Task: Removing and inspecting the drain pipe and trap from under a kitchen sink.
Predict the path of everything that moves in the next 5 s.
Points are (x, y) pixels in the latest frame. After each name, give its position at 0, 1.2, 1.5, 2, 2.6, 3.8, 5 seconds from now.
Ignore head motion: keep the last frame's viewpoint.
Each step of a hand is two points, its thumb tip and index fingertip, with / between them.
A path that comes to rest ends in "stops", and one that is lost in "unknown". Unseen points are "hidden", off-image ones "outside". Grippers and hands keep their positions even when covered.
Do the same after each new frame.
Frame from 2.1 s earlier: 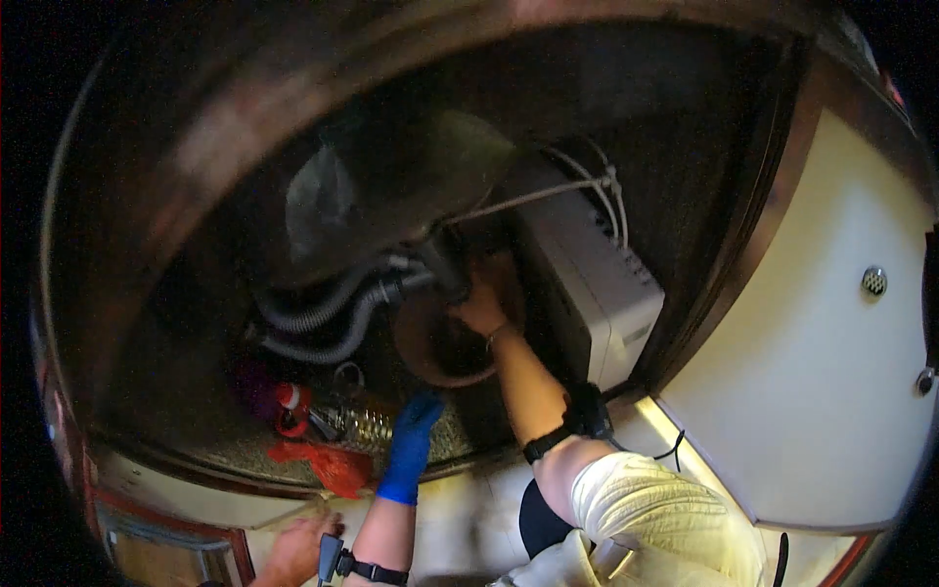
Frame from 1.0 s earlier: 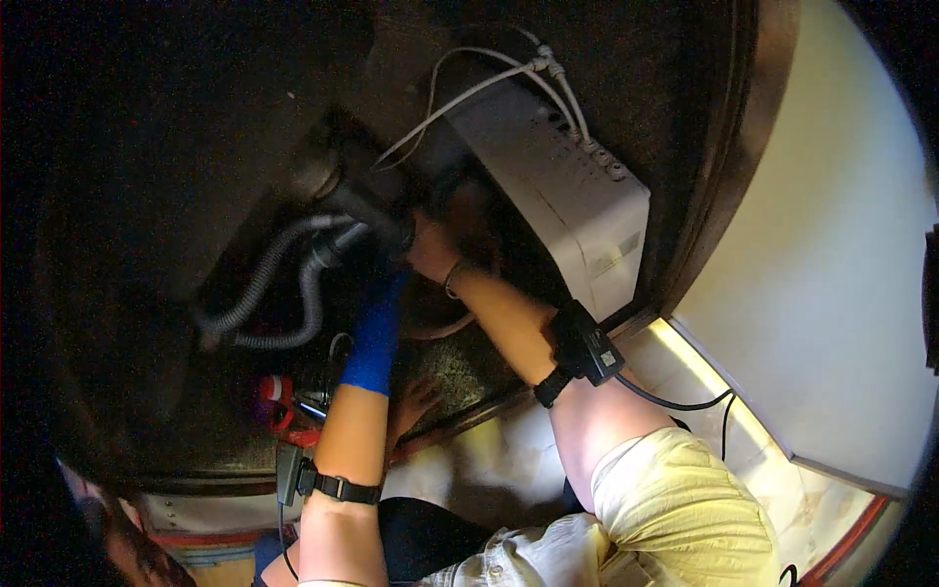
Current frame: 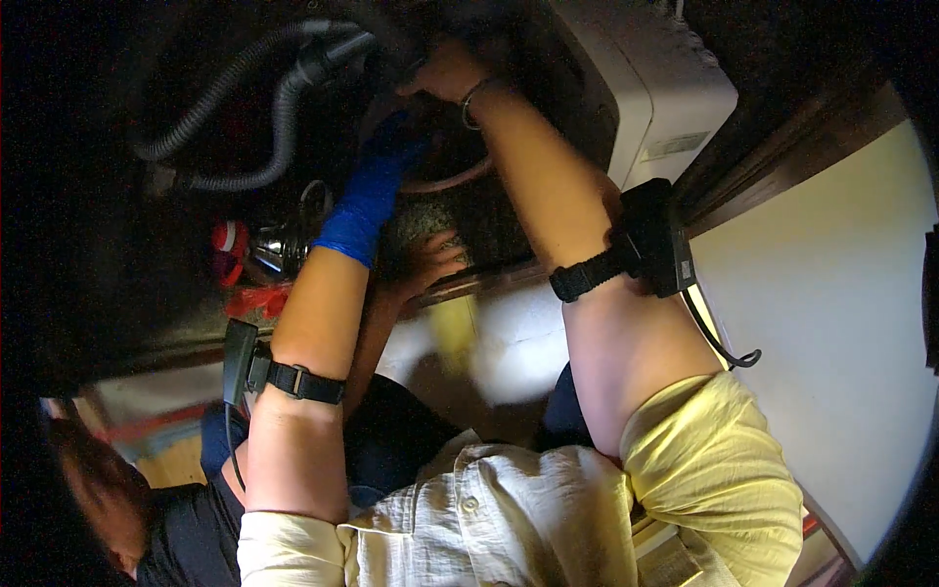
dark gray plastic drain trap: (399, 73) (426, 59) (442, 48) (413, 62) (415, 65) (428, 64) (428, 70)
left hand: (415, 166)/(414, 150) (494, 283)/(477, 248) (492, 279)/(475, 245) (464, 233)/(436, 209) (485, 283)/(464, 260) (473, 168)/(460, 150) (458, 79)/(450, 61)
right hand: (394, 90)/(409, 39) (403, 82)/(417, 15) (437, 83)/(437, 54) (403, 83)/(425, 25) (410, 89)/(430, 27) (413, 92)/(424, 38) (422, 76)/(424, 35)

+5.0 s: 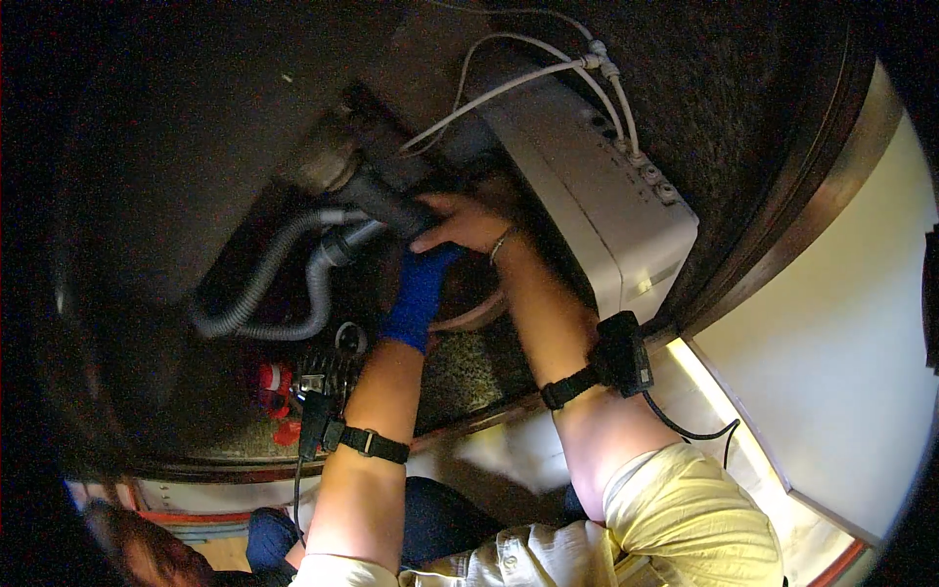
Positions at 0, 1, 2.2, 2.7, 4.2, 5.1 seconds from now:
left hand: (449, 243)/(440, 224) (451, 239)/(447, 225) (444, 238)/(434, 225) (436, 237)/(418, 221) (406, 243)/(394, 220) (418, 221)/(389, 206)
right hand: (417, 251)/(413, 207) (396, 254)/(395, 198) (441, 228)/(437, 220) (411, 247)/(422, 212) (404, 267)/(409, 220) (406, 242)/(411, 210)

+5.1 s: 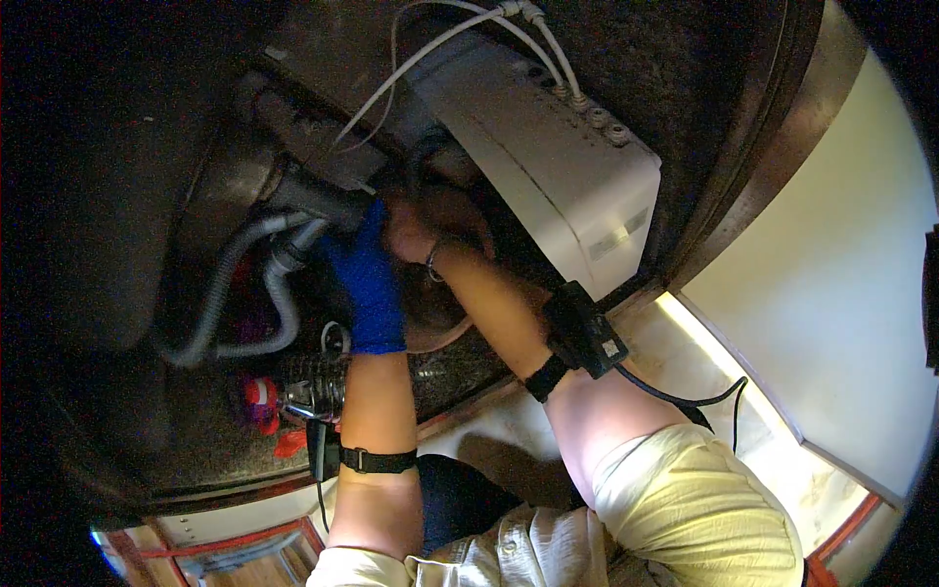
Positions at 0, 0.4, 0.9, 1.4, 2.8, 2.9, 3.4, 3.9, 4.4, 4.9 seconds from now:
dark gray plastic drain trap: (368, 223) (378, 221) (369, 226) (374, 223) (363, 229) (370, 227) (366, 224) (372, 224) (389, 215) (379, 223)
left hand: (374, 210)/(344, 200) (375, 226)/(368, 205) (352, 219)/(359, 210) (371, 212)/(361, 199) (361, 225)/(356, 206) (355, 232)/(353, 214) (357, 219)/(359, 205) (367, 229)/(363, 215) (391, 202)/(385, 186) (374, 229)/(368, 207)
right hand: (371, 232)/(371, 197) (376, 250)/(373, 204) (373, 261)/(377, 233) (376, 251)/(373, 219) (370, 258)/(370, 215) (367, 259)/(369, 213) (365, 249)/(365, 203) (377, 255)/(373, 220) (395, 234)/(392, 200) (377, 253)/(380, 199)

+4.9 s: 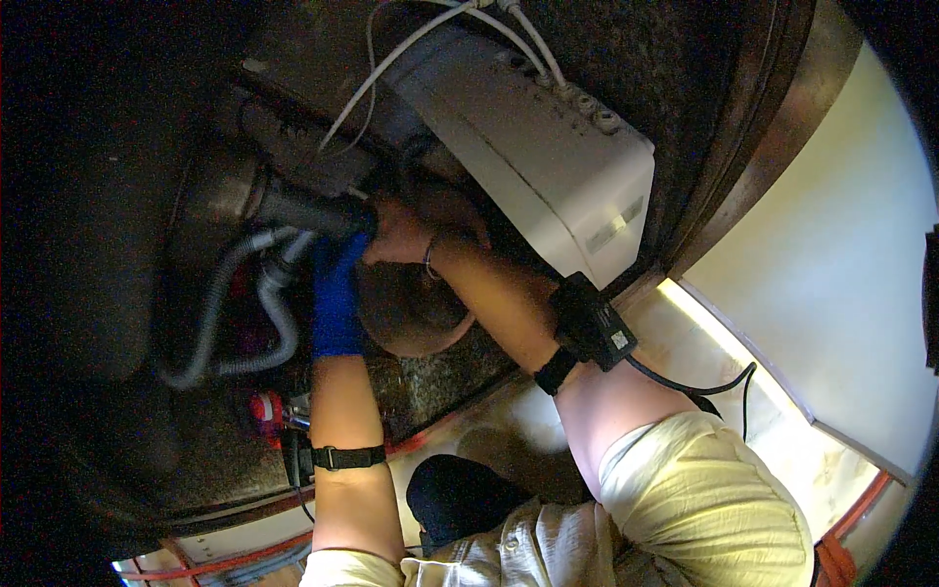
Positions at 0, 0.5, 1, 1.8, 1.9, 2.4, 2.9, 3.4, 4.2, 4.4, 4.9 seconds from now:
dark gray plastic drain trap: (367, 227) (371, 224) (388, 254) (391, 236) (395, 234) (395, 233) (394, 233) (387, 243) (385, 247) (382, 242) (385, 239)
left hand: (361, 234)/(354, 213) (358, 209)/(365, 199) (393, 254)/(385, 240) (397, 234)/(402, 226) (404, 232)/(411, 225) (396, 236)/(407, 232) (404, 232)/(405, 224) (389, 232)/(392, 223) (397, 238)/(398, 228) (414, 246)/(417, 237) (409, 236)/(406, 219)
right hand: (366, 258)/(366, 204) (377, 249)/(372, 223) (361, 261)/(359, 207) (358, 254)/(350, 208) (359, 252)/(354, 208) (344, 259)/(364, 212) (354, 247)/(343, 200) (345, 256)/(335, 193) (345, 266)/(338, 198) (350, 261)/(346, 197) (352, 250)/(355, 208)

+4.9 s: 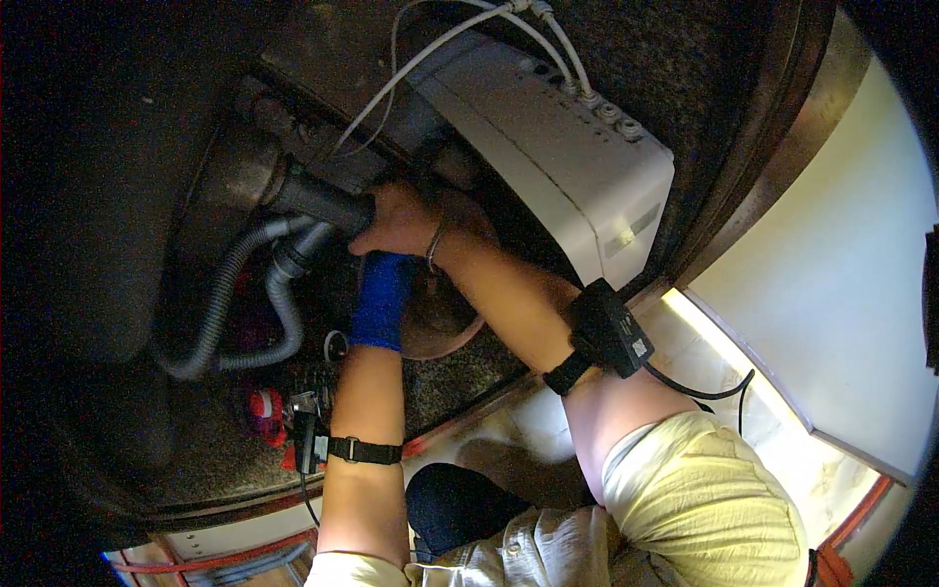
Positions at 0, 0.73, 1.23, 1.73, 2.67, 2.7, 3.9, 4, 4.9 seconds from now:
dark gray plastic drain trap: (392, 239) (399, 234) (397, 237) (395, 240) (394, 241) (395, 240) (417, 251) (425, 254) (427, 260)
left hand: (415, 238)/(411, 221) (408, 233)/(418, 220) (414, 235)/(417, 227) (404, 239)/(412, 235) (404, 235)/(409, 225) (405, 238)/(411, 227) (443, 266)/(395, 234) (448, 268)/(400, 235) (456, 272)/(408, 236)
right hand: (359, 246)/(364, 205) (365, 247)/(343, 186) (353, 251)/(343, 193) (355, 260)/(333, 177) (367, 251)/(349, 177) (369, 248)/(350, 181) (413, 217)/(415, 212) (429, 240)/(428, 232) (422, 216)/(416, 203)

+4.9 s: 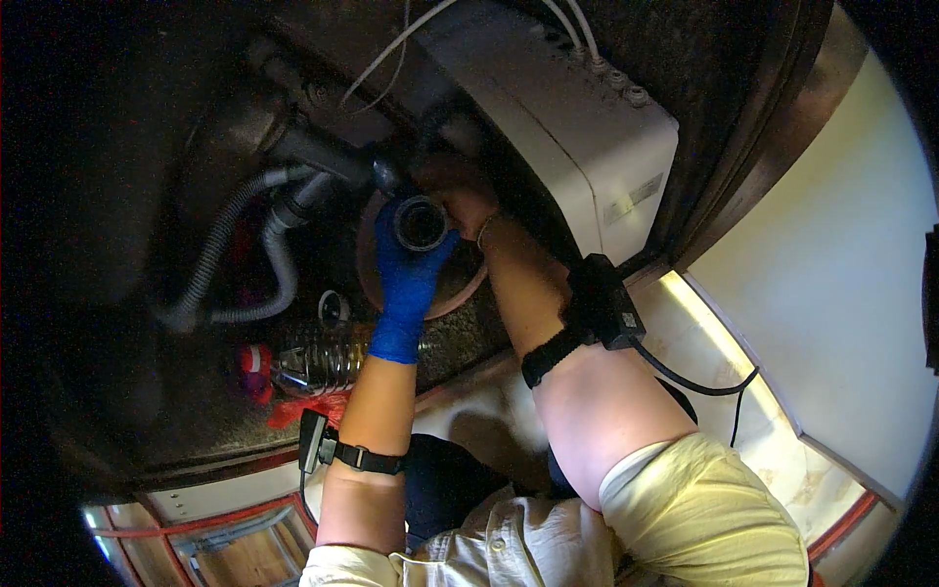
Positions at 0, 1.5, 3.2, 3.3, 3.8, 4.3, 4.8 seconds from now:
dark gray plastic drain trap: (421, 223) (382, 199) (386, 192) (391, 185) (390, 185) (386, 187) (386, 192)
left hand: (450, 237)/(403, 198) (377, 182)/(376, 160) (381, 196)/(373, 179) (388, 189)/(381, 171) (388, 188)/(383, 170) (384, 182)/(379, 163) (373, 201)/(365, 181)
right hand: (418, 179)/(414, 166) (388, 211)/(395, 175) (386, 220)/(402, 190) (383, 213)/(406, 188) (377, 216)/(398, 187) (378, 215)/(390, 184) (382, 208)/(390, 180)

